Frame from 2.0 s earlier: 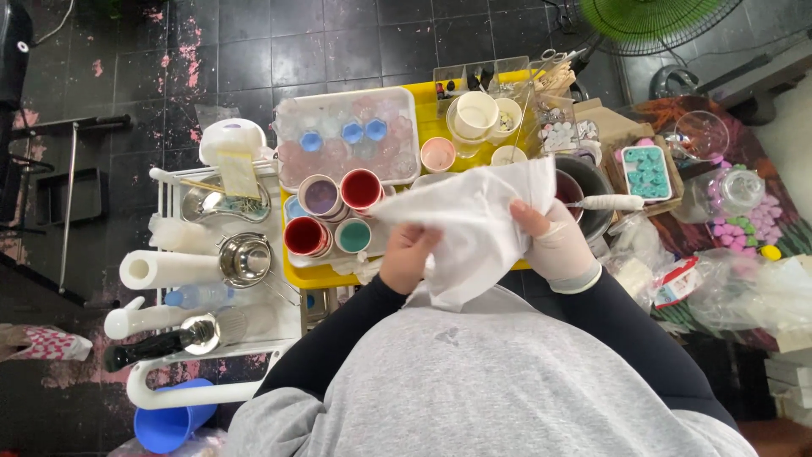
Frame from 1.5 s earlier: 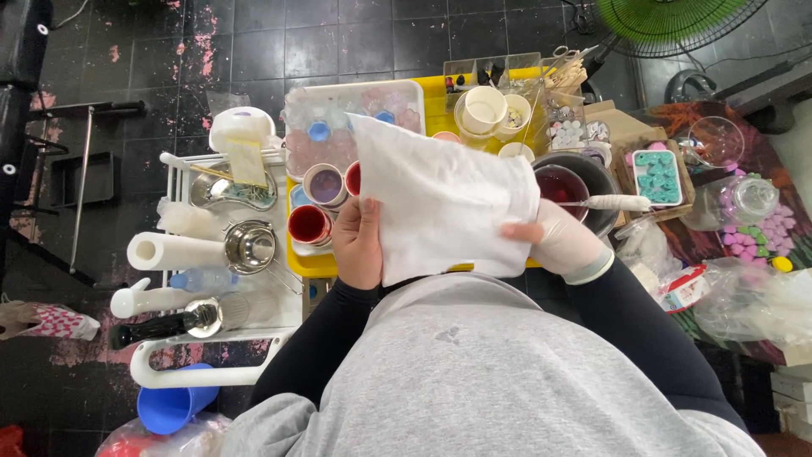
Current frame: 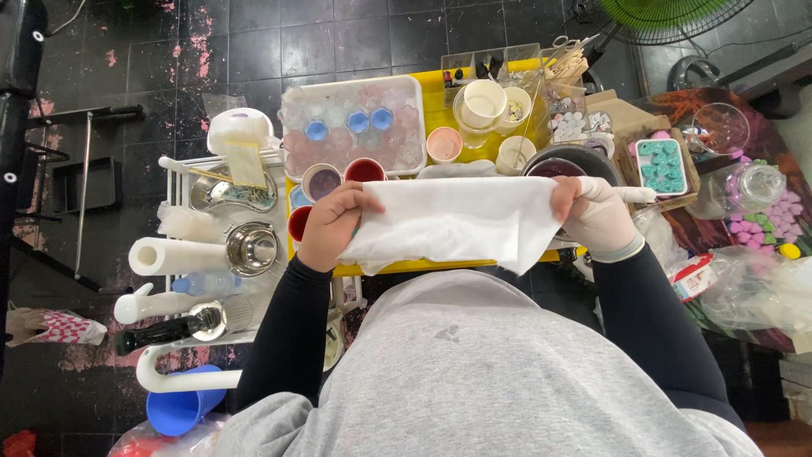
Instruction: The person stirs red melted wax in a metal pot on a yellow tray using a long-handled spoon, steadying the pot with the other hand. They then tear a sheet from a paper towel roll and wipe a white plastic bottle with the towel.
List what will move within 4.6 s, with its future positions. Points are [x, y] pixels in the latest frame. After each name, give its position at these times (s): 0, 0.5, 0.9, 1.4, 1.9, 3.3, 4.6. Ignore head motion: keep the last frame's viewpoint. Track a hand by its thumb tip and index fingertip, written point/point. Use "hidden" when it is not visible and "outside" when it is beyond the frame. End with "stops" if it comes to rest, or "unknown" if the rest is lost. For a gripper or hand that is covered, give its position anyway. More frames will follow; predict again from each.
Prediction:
white paper towel sheet: [454, 221] [453, 218] [457, 234] [426, 203] [436, 208] [295, 277] [231, 414]
white plastic spray bottle: [154, 305] [154, 305] [154, 305] [154, 305] [154, 305] [154, 305] [132, 313]
left hand: [363, 212]/[377, 211] [390, 221]/[379, 190] [403, 241]/[413, 204] [362, 178]/[363, 130] [417, 226]/[419, 203] [300, 293]/[289, 273] [237, 419]/[233, 411]
right hand: [552, 207]/[567, 221] [546, 229]/[557, 218] [552, 248]/[555, 189] [451, 224]/[444, 220] [471, 216]/[456, 208] [372, 289]/[364, 271] [173, 308]/[144, 302]

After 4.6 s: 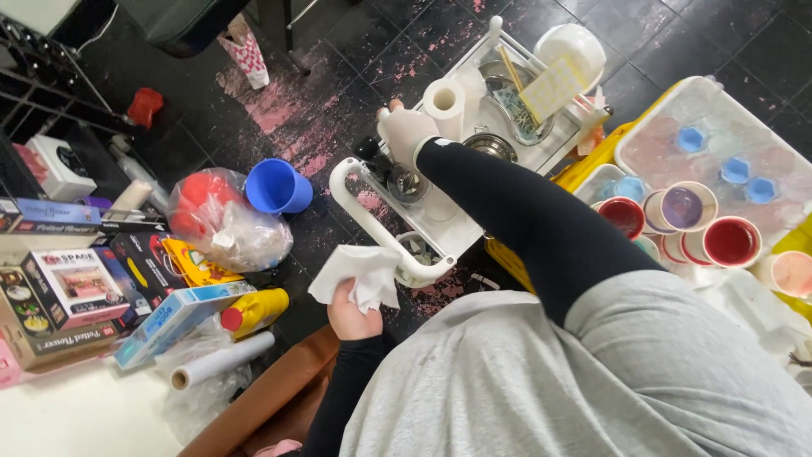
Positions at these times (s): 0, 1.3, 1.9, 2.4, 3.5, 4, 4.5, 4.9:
white paper towel sheet: [359, 274] [732, 384] [765, 295] [793, 325] outside [802, 340] [800, 339] [793, 336]
white plastic spray bottle: [388, 128] outside outside outside outside outside outside outside
left hand: [362, 283]/[360, 272] [750, 339]/[730, 377] [741, 295]/[750, 271] [782, 312]/[794, 304] outside [800, 320]/[808, 305] [795, 316]/[809, 307] [789, 312]/[804, 302]
right hand: [401, 150]/[386, 122] outside outside [799, 427]/[803, 379] [791, 438]/[795, 387] [783, 430]/[786, 399] [775, 428]/[776, 393] [780, 431]/[798, 385]

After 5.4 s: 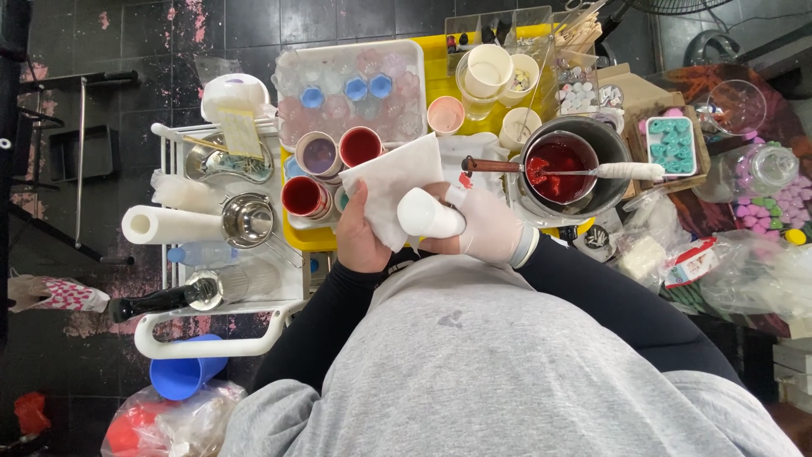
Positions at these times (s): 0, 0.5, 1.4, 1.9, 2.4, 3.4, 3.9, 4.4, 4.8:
white paper towel sheet: [393, 185] [392, 185] [389, 186] [385, 186] [381, 194] [145, 323] [150, 354] [156, 345] [168, 335]
white plastic spray bottle: [430, 215] [427, 221] [420, 232] [421, 225] [429, 232] [245, 278] [242, 280] [246, 278] [241, 273]
left hand: [359, 183]/[383, 164] [357, 184]/[382, 166] [352, 187]/[381, 169] [349, 188]/[378, 169] [352, 198]/[371, 178] [124, 336]/[120, 314] [130, 366]/[132, 344] [137, 355]/[141, 332] [141, 351]/[153, 325]
right hand: [422, 250]/[419, 205] [423, 256]/[430, 229] [418, 263]/[419, 224] [422, 260]/[428, 208] [430, 268]/[436, 219] [252, 317]/[218, 279] [245, 298]/[220, 279] [253, 298]/[226, 272] [253, 293]/[221, 260]

